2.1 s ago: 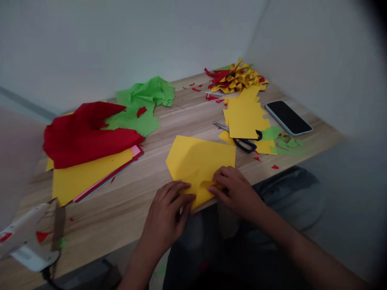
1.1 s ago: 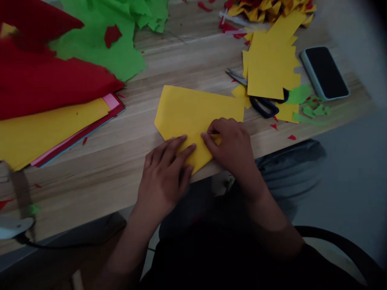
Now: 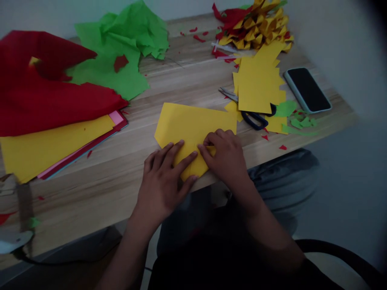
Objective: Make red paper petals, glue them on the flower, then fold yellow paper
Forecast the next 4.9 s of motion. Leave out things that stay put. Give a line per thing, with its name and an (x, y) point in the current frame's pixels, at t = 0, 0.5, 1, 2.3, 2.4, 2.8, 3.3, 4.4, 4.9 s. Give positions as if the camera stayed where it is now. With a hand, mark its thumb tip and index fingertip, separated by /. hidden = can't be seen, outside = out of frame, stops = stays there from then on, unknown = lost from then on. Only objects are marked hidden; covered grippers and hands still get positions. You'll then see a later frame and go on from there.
folded yellow paper sheet: (193, 133) (196, 135) (197, 140) (188, 150) (188, 150) (186, 147) (184, 150) (187, 145) (188, 144)
left hand: (193, 176)/(196, 155) (190, 174)/(195, 156) (185, 188)/(189, 156) (172, 169)/(178, 150) (176, 177)/(178, 152) (180, 185)/(178, 154) (178, 216)/(184, 192) (182, 180)/(190, 157) (181, 179)/(189, 156)
right hand: (202, 145)/(205, 148) (205, 192)/(199, 168) (230, 173)/(218, 152) (199, 166)/(204, 167) (195, 160)/(200, 162) (193, 155)/(199, 159) (194, 155)/(199, 159) (194, 155)/(198, 158) (192, 185)/(183, 168)

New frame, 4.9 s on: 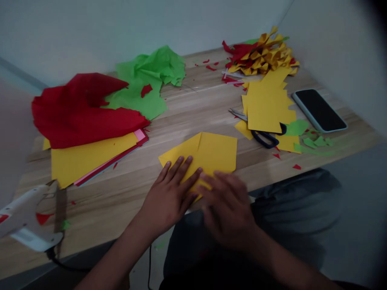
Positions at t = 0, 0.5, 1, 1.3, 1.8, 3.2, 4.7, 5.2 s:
folded yellow paper sheet: (201, 160) (202, 164) (197, 166) (201, 168) (203, 184) (192, 149) (201, 147) (191, 144)
left hand: (194, 192)/(202, 170) (189, 206)/(195, 176) (171, 222)/(187, 205) (180, 189)/(179, 161) (181, 212)/(189, 190) (177, 113)/(174, 110) (183, 112)/(182, 114) (175, 106)/(171, 110)
right hand: (205, 199)/(197, 183) (220, 199)/(218, 174) (218, 199)/(217, 176) (220, 197)/(213, 180) (223, 211)/(214, 207) (180, 131)/(185, 134) (182, 115)/(188, 123) (184, 119)/(187, 125)

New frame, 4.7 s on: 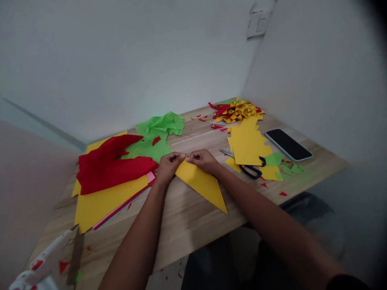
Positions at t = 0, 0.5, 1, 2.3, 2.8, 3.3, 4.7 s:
folded yellow paper sheet: (203, 183) (195, 180) (188, 165) (188, 166) (191, 185) (198, 188) (180, 168)
left hand: (187, 157)/(186, 157) (181, 153)/(177, 155) unknown
right hand: (186, 159)/(191, 164) (187, 161)/(190, 165) (191, 150)/(194, 154) (188, 154)/(189, 161) (191, 152)/(194, 160) (192, 152)/(196, 160) (186, 161)/(195, 167)

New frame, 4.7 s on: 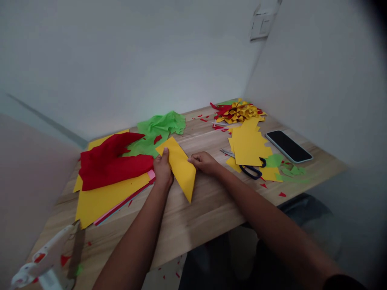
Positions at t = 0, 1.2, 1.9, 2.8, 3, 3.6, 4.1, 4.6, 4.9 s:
folded yellow paper sheet: (180, 167) (176, 156) (188, 168) (202, 166) (196, 176) (208, 204) (216, 235) (216, 229) (215, 228)
left hand: (168, 147)/(171, 149) (179, 150)/(177, 149) (183, 153)/(185, 153) (179, 152)/(180, 149) (177, 151)/(174, 156) (196, 189)/(196, 176) (202, 214)/(204, 197) (205, 216)/(208, 193) (202, 215)/(207, 200)
right hand: (187, 160)/(196, 166) (186, 160)/(193, 168) (188, 155)/(193, 158) (191, 151)/(193, 152) (192, 151)/(194, 153) (206, 169)/(207, 167) (221, 206)/(209, 201) (220, 206)/(210, 203) (220, 209)/(208, 204)

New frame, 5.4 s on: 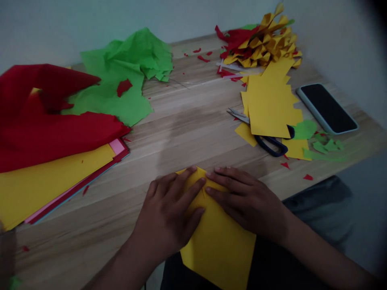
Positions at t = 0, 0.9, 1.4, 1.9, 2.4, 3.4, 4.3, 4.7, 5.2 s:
folded yellow paper sheet: (215, 230) (216, 232) (214, 238) (222, 224) (219, 195) (206, 180) (205, 177) (208, 178) (205, 181)
left hand: (197, 205)/(204, 181) (196, 205)/(203, 183) (195, 206)/(205, 184) (196, 206)/(199, 184) (190, 235)/(197, 216) (183, 246)/(205, 231) (195, 247)/(211, 218) (203, 247)/(210, 218) (183, 270)/(198, 246)
right hand: (221, 199)/(205, 192) (221, 199)/(205, 194) (212, 200)/(201, 181) (272, 222)/(261, 209) (227, 239)/(215, 225) (217, 199)/(219, 207) (214, 198)/(218, 205) (224, 240)/(213, 221) (221, 235)/(204, 221)

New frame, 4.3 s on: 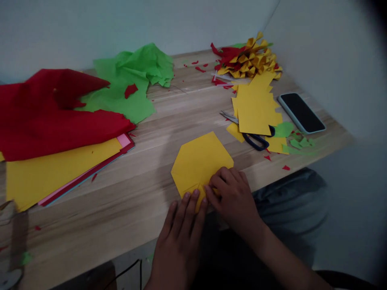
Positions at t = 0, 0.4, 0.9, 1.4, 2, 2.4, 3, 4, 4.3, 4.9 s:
folded yellow paper sheet: (201, 168) (203, 168) (201, 170) (210, 180) (220, 197) (243, 225) (223, 218) (191, 199) (200, 192) (201, 193)
left hand: (191, 227)/(205, 201) (198, 227)/(205, 201) (180, 245)/(193, 223) (196, 229)/(199, 214) (187, 224)/(196, 221) (210, 217)/(202, 200) (182, 223)/(198, 181) (159, 201)/(166, 189) (176, 221)/(178, 205) (173, 226)/(176, 206)
right hand: (208, 185)/(211, 191) (215, 216)/(207, 200) (214, 217)/(199, 203) (237, 212)/(230, 193) (244, 216)/(226, 212) (266, 211)/(252, 180) (222, 227)/(200, 217) (210, 224)/(201, 210) (202, 224)/(188, 212) (191, 226)/(178, 205)

